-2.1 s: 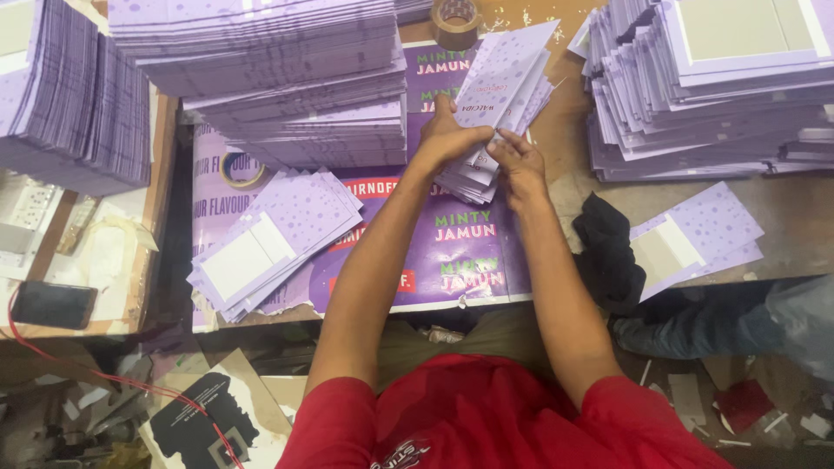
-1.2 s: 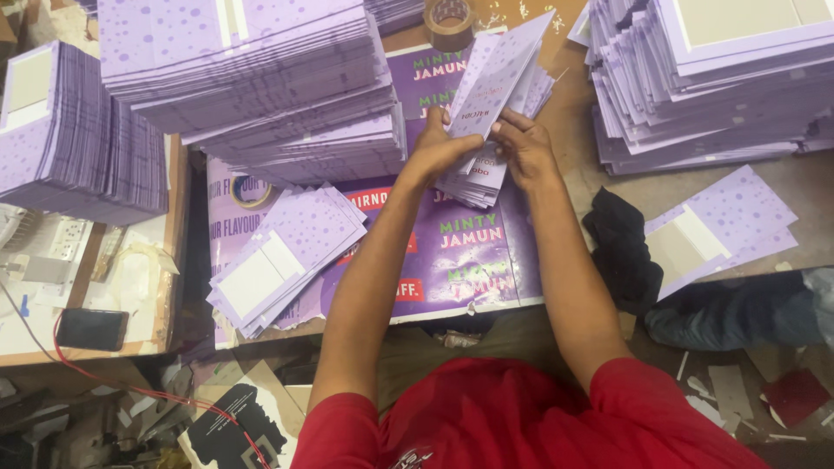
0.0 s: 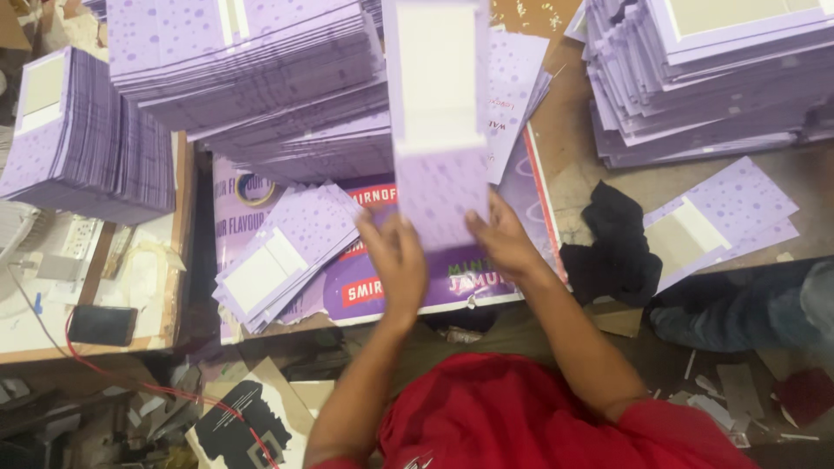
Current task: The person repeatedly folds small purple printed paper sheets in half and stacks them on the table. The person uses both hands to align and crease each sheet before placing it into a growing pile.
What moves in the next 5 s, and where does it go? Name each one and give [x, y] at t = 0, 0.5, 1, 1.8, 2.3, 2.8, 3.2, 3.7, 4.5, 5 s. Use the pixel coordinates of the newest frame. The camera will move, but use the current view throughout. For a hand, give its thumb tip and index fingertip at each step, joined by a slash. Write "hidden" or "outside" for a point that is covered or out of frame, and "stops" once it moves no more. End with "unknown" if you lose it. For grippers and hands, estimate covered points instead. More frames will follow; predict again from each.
purple dotted paper sheet with white panel: [440, 120] [394, 257] [398, 267] [406, 302] [414, 266] [417, 269] [407, 276] [443, 271] [422, 271] [414, 268]
black cloth: [612, 248] [613, 237] [416, 253] [534, 229] [383, 254] [380, 250] [500, 260] [643, 235] stops
left hand: [406, 224]/[378, 206] [346, 279]/[341, 268] [359, 303]/[358, 297] [333, 335]/[335, 331] [360, 303]/[339, 255] [358, 298]/[337, 234] [361, 302]/[353, 248] [384, 291]/[417, 237] [436, 299]/[424, 253] [434, 293]/[423, 248]
right hand: [468, 211]/[469, 188] [532, 223]/[552, 202] [414, 266]/[414, 245] [522, 232]/[541, 219] [374, 273]/[371, 254] [365, 265]/[367, 255] [477, 280]/[482, 270] [503, 282]/[519, 252] [456, 254]/[475, 220] [450, 262]/[471, 226]

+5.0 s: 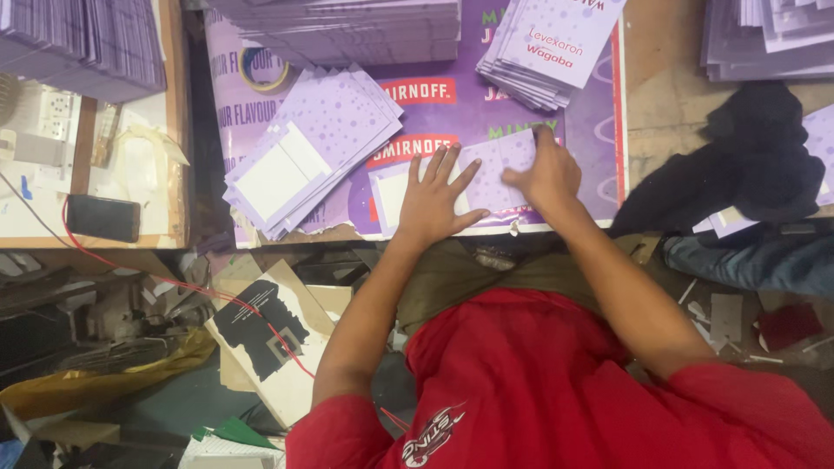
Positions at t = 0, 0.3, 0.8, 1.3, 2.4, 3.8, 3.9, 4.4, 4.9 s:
purple dotted paper sheet with white panel: [463, 182] [462, 182] [459, 179] [457, 182] [448, 180] [457, 182] [456, 179] [458, 180] [441, 176]
left hand: [486, 214]/[477, 160] [484, 211]/[475, 157] [485, 209]/[476, 158] [488, 211]/[476, 160] [462, 185]/[451, 157] [457, 156]/[455, 135] [466, 169]/[469, 130] [473, 209]/[453, 145] [482, 195]/[438, 139]
right hand: [504, 177]/[535, 134] [509, 204]/[540, 159] [494, 138]/[521, 122] [513, 198]/[541, 166] [500, 180]/[503, 163] [518, 181]/[519, 164] [517, 180]/[518, 165] [519, 178]/[521, 162] [475, 193]/[479, 166]

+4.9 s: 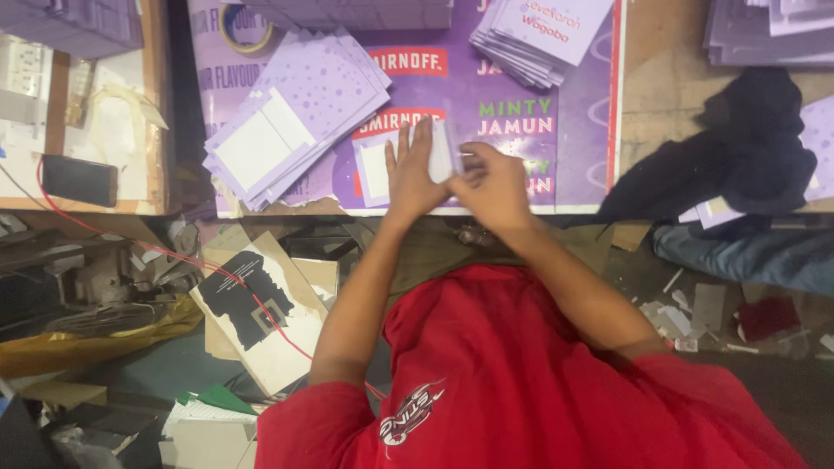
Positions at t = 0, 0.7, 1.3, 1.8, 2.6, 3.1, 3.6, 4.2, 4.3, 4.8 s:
purple dotted paper sheet with white panel: [424, 159] [444, 166] [286, 121] [294, 119] stops
purple dotted paper sheet with grey panel: [558, 8] [558, 8] [558, 8] outside [541, 126] [474, 171] [465, 159] [426, 167] [423, 166] [417, 183]
black cloth: [723, 154] [723, 154] [715, 138] [768, 150] [768, 150] [722, 158] [467, 146] [464, 146] [486, 127] [524, 119]
left hand: [464, 182]/[424, 120] [453, 213]/[455, 128] [324, 162]/[281, 88] [546, 24]/[536, 11] [408, 89]/[408, 65] [391, 185]/[389, 175] [395, 190]/[391, 182] [378, 202]/[374, 190] [375, 207]/[372, 197] [358, 221]/[354, 205]
right hand: [456, 179]/[462, 152] [523, 175]/[519, 158] [656, 139]/[714, 115] [587, 50]/[606, 45] [615, 186]/[612, 189] [699, 151]/[770, 129] [479, 184]/[473, 153] [458, 130]/[469, 106] [486, 116]/[500, 92] [504, 146]/[524, 110]

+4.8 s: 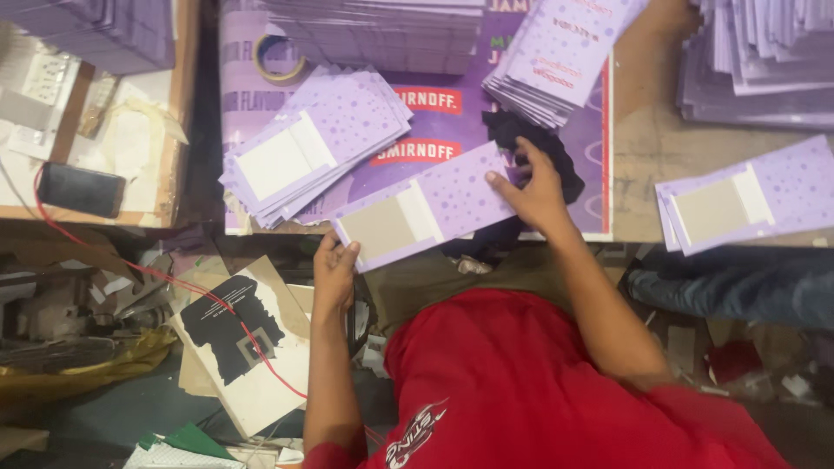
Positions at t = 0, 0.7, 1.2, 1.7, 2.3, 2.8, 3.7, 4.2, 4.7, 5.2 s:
purple dotted paper sheet with grey panel: [424, 206] [430, 204] [425, 202] [425, 202] [420, 198] [425, 201] [409, 198] [438, 188] [413, 190] [420, 183]
left hand: [357, 244]/[352, 229] [474, 214]/[455, 164] [457, 197]/[456, 163] [457, 195]/[456, 164] [455, 192]/[459, 167] [456, 194]/[460, 173] [448, 192]/[441, 168] [446, 191]/[436, 169] [446, 192]/[429, 158] [445, 176]/[421, 136]
right hand: [500, 173]/[517, 141] [467, 172]/[492, 143] [482, 220]/[505, 178] [463, 164]/[490, 140] [469, 193]/[492, 163] [464, 149]/[481, 151] [466, 216]/[462, 184] [496, 170]/[494, 162] [456, 191]/[462, 167] [468, 187]/[468, 164]

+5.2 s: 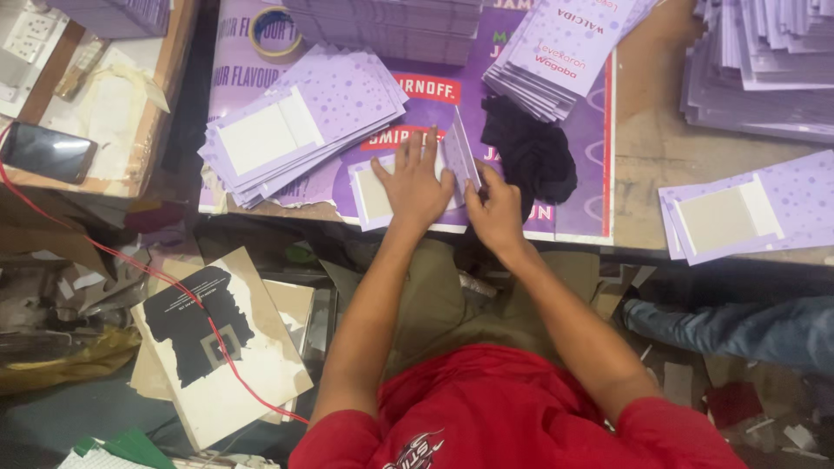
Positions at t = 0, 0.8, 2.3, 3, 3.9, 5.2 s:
purple dotted paper sheet with grey panel: [424, 176] [432, 196] [309, 126] stops
purple dotted paper sheet with white panel: [586, 21] [586, 21] [695, 74] [371, 198] [446, 201] [425, 195]
black cloth: [530, 152] [530, 152] [530, 152] [536, 170] [505, 151] [702, 180]
left hand: [450, 174]/[431, 132] [444, 239]/[437, 205] [349, 128]/[401, 87] [299, 218]/[295, 199] [387, 219]/[393, 213] [466, 212]/[456, 165]
right hand: [471, 185]/[475, 162] [517, 201]/[527, 156] [577, 208]/[573, 207] [504, 238]/[520, 156] [493, 169]/[500, 150] [477, 201]/[482, 161]

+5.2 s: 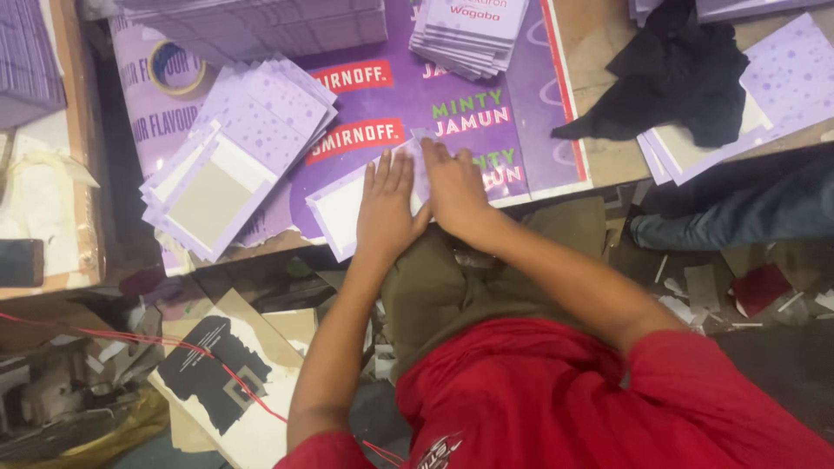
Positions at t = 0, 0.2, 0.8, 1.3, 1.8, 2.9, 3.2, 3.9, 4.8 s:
purple dotted paper sheet with white panel: [384, 198] [396, 187] [374, 208] [361, 212] [407, 202] [246, 150] [252, 158] [279, 148] [279, 148]
purple dotted printed paper sheet: [480, 7] [480, 7] [480, 7] [480, 7] [480, 7] [480, 7] [480, 7] outside outside
left hand: [432, 203]/[408, 157] [425, 198]/[402, 162] [417, 209]/[393, 170] [419, 216]/[401, 179] [433, 232]/[388, 170] [286, 199]/[212, 110] [366, 127]/[303, 57] [531, 21]/outside [506, 21]/outside
right hand: [443, 186]/[435, 143] [461, 159]/[464, 124] [437, 182]/[438, 157] [386, 263]/[384, 193] [474, 186]/[472, 169] [491, 169]/[493, 152] [486, 178]/[495, 155] [483, 174]/[492, 150] [516, 147]/[497, 140]

